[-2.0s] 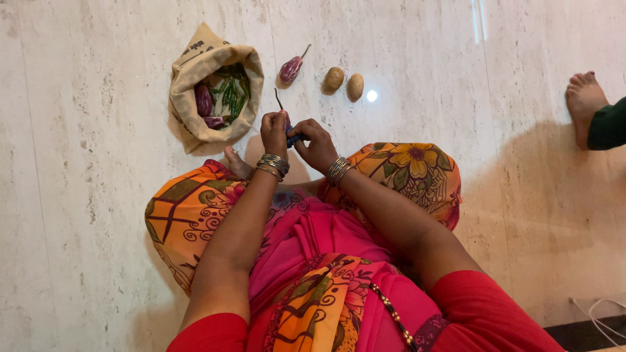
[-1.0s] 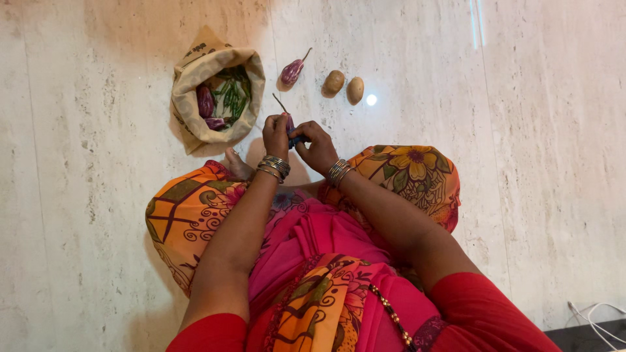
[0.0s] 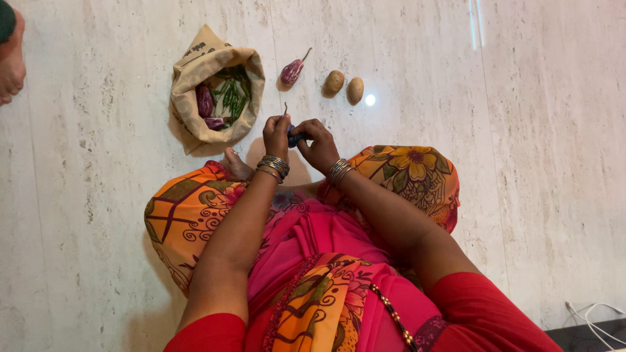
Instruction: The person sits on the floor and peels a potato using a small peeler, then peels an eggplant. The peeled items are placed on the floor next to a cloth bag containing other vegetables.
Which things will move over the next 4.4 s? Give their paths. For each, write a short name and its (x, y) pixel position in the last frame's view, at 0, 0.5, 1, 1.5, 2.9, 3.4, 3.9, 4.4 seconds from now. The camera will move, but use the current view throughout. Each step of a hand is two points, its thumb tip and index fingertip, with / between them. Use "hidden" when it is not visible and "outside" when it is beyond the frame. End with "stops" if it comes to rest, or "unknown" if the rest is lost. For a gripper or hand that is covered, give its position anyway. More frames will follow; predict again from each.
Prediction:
small blue peeler: (295, 137) (297, 137) (299, 133) (292, 145) (306, 127) (292, 146) (305, 128) (294, 141)
left hand: (286, 115)/(286, 119) (286, 116)/(289, 121) (289, 116)/(292, 123) (278, 114)/(286, 119) (295, 116)/(298, 125) (277, 113)/(279, 119) (295, 119)/(296, 125) (283, 115)/(283, 117)
right hand: (300, 140)/(296, 132) (301, 140)/(297, 132) (303, 135)/(300, 127) (297, 147)/(292, 139) (308, 129)/(306, 122) (297, 147)/(291, 140) (307, 130)/(305, 123) (298, 143)/(293, 135)

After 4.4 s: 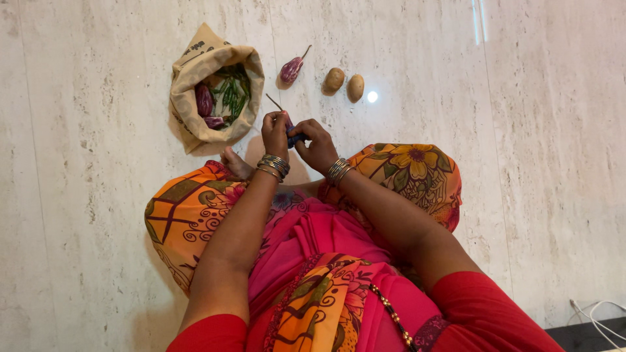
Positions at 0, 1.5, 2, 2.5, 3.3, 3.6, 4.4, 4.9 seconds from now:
small purple eggplant with long stem: (288, 127) (291, 129) (295, 132) (286, 126) (294, 131) (285, 127) (282, 125) (299, 134)
small blue peeler: (293, 139) (298, 134) (302, 130) (292, 143) (300, 132) (292, 143) (292, 142) (306, 127)
left hand: (283, 112)/(283, 115) (287, 112)/(291, 118) (292, 113)/(294, 120) (279, 111)/(283, 117) (289, 115)/(292, 118) (278, 112)/(281, 116) (274, 111)/(281, 114) (294, 116)/(297, 124)
right hand: (298, 141)/(293, 133) (302, 137)/(297, 128) (304, 132)/(301, 124) (297, 144)/(291, 137) (303, 134)/(299, 126) (297, 145)/(291, 137) (298, 143)/(292, 136) (307, 130)/(303, 122)

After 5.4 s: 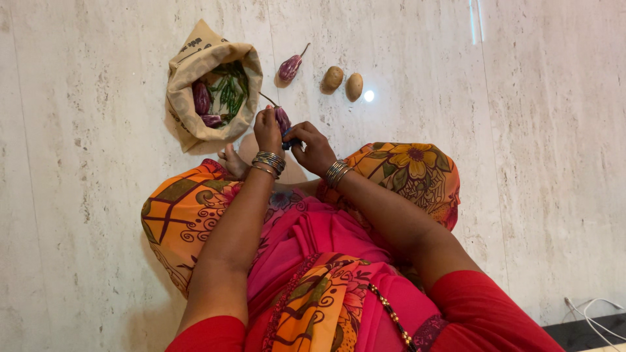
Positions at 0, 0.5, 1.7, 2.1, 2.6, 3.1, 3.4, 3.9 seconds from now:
small purple eggplant with long stem: (282, 121) (299, 131) (290, 124) (291, 123) (292, 125) stops
small blue peeler: (291, 144) (308, 122) (296, 135) (297, 133) (297, 134) (305, 126) (304, 128) (299, 133)
left hand: (270, 106)/(278, 114) (295, 112)/(300, 120) (285, 112)/(287, 113) (288, 112)/(290, 115) (285, 112)/(291, 116) (290, 113)/(297, 115) (293, 115)/(297, 118) (288, 114)/(292, 118)
right hand: (296, 143)/(289, 137) (309, 124)/(306, 117) (300, 137)/(295, 129) (301, 135)/(297, 127) (301, 136)/(296, 128) (307, 128)/(303, 121) (306, 131)/(303, 123) (302, 134)/(298, 127)

